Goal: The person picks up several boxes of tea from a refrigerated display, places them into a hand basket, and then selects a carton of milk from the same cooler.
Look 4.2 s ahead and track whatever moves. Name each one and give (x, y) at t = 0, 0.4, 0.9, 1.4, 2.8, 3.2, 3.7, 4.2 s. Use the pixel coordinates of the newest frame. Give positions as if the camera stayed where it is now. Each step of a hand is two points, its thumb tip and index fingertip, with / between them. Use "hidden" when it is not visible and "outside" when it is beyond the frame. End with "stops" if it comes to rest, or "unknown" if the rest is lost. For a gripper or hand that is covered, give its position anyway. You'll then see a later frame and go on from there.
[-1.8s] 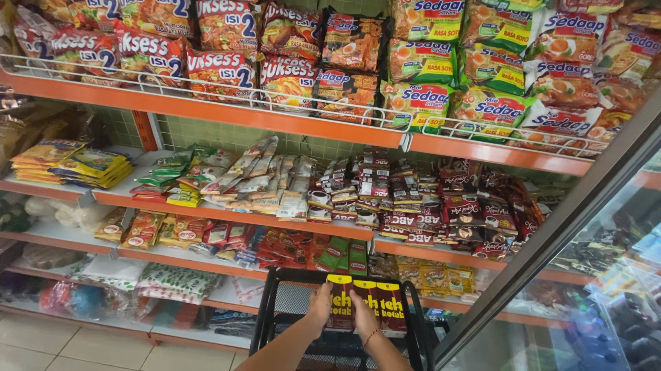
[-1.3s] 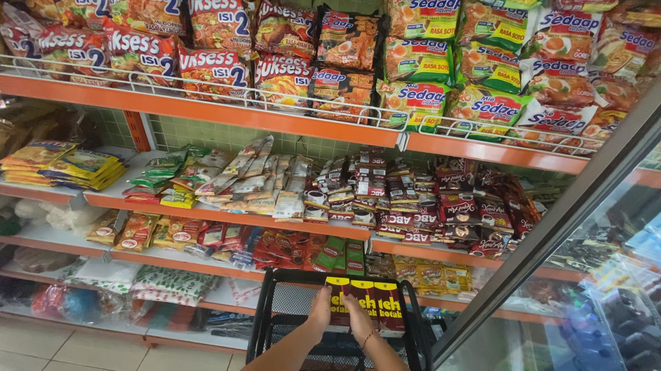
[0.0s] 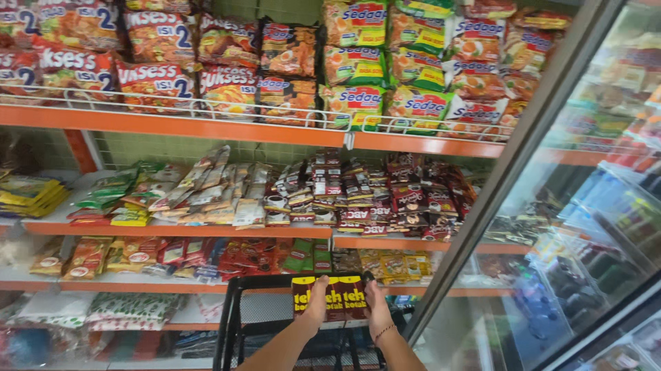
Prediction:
left hand: (323, 275)/(327, 284) (361, 272)/(358, 273) (422, 286)/(425, 279) (485, 313)/(486, 303) outside outside outside outside
right hand: (373, 277)/(369, 281) (420, 280)/(411, 281) (496, 309)/(485, 303) (577, 352)/(560, 340) outside outside outside outside

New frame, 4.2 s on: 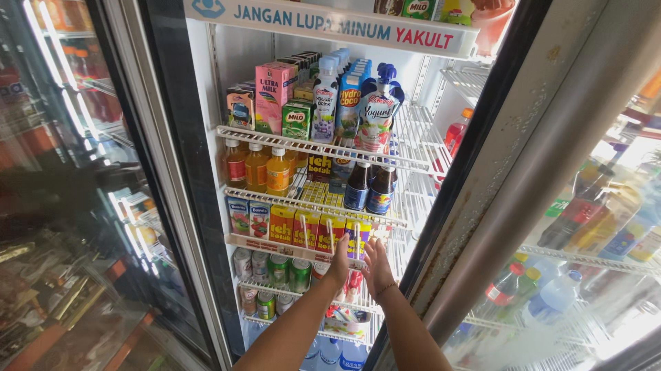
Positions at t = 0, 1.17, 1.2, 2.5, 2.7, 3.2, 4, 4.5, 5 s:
purple Teh Kotak tea carton: (357, 237) (358, 239) (359, 240) (359, 304) (362, 340) outside outside outside outside
left hand: (347, 236)/(349, 234) (354, 240)/(351, 234) (354, 241)/(352, 235) (337, 286)/(351, 267) (334, 304)/(354, 296) (292, 356)/(298, 326) outside outside outside
right hand: (381, 236)/(371, 239) (382, 231)/(371, 237) (383, 232)/(372, 237) (381, 292)/(369, 279) (382, 315)/(365, 303) (351, 362)/(333, 344) outside outside outside

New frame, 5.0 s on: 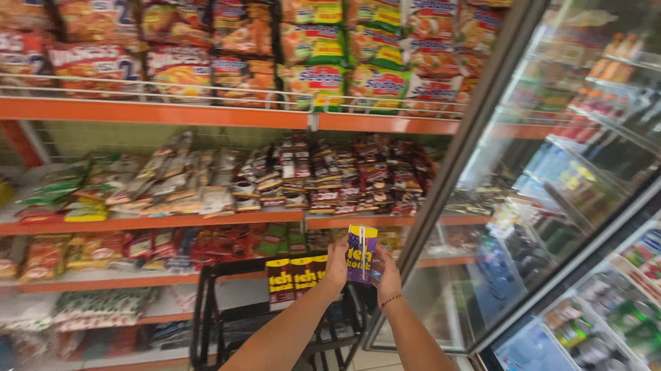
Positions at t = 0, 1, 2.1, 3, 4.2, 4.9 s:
purple Teh Kotak tea carton: (360, 254) (260, 266) (254, 280) (260, 279) (255, 287) (255, 287)
left hand: (345, 243)/(348, 241) (255, 256)/(256, 257) (254, 267)/(249, 283) (261, 256)/(259, 270) (358, 238)/(350, 240) (430, 262)/(430, 251)
right hand: (385, 249)/(371, 244) (285, 257)/(279, 258) (259, 274)/(269, 280) (302, 261)/(303, 266) (417, 245)/(407, 248) (517, 278)/(502, 275)

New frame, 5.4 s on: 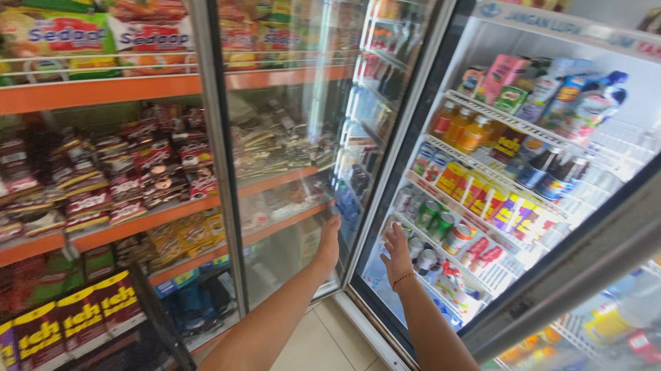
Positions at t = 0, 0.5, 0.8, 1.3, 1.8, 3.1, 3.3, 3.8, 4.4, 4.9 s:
red Teh Kotak tea carton: (491, 204) (491, 204) (491, 204) (491, 204) (491, 204) (485, 209) (487, 209) (480, 214) (458, 241) (428, 256)
left hand: (339, 220)/(337, 212) (384, 225)/(384, 217) (413, 228)/(413, 223) (433, 222)/(436, 219) (462, 203)/(468, 207) (474, 215)/(481, 221) (472, 213)/(478, 210) (475, 210)/(481, 204) (453, 225)/(462, 223) (420, 237)/(425, 232)
right hand: (400, 226)/(395, 224) (454, 242)/(444, 239) (484, 251)/(474, 247) (501, 242)/(492, 244) (506, 233)/(497, 237) (516, 216)/(497, 219) (517, 218)/(498, 217) (513, 230)/(497, 227) (497, 246)/(477, 242) (467, 252)/(447, 251)

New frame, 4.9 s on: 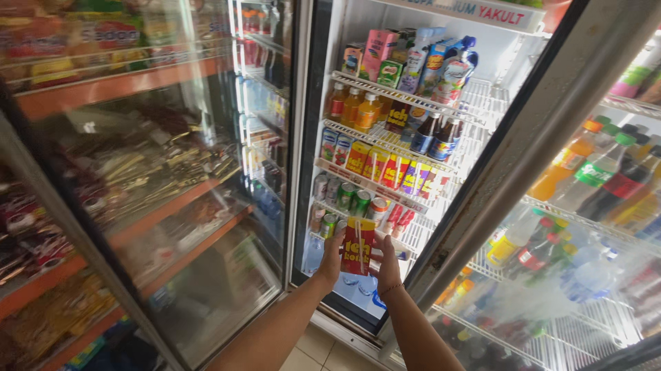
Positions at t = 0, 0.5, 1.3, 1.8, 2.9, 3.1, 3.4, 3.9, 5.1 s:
red Teh Kotak tea carton: (357, 246) (309, 254) (192, 286) (87, 344) outside outside outside outside outside
left hand: (346, 231)/(350, 222) (296, 239)/(300, 230) (177, 271)/(184, 260) (64, 335)/(65, 338) outside outside outside outside outside
right hand: (390, 231)/(373, 232) (336, 232)/(322, 236) (222, 252)/(212, 256) (125, 293)/(124, 298) outside outside outside outside outside

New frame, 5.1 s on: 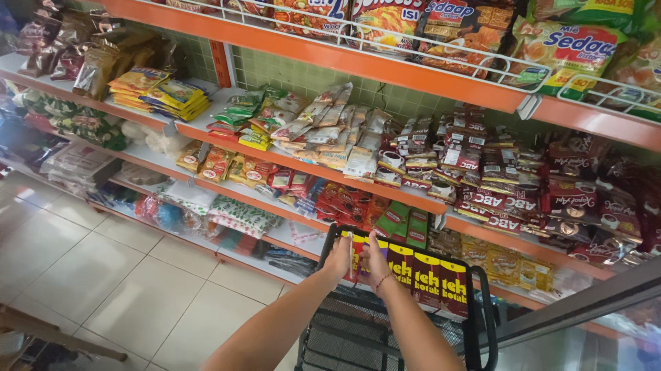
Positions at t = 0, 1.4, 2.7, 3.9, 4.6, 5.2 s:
left hand: (352, 235)/(343, 240) (394, 239)/(387, 244) (498, 280)/(493, 270) outside outside outside
right hand: (372, 227)/(361, 246) (447, 252)/(429, 254) (620, 343)/(584, 327) outside outside outside

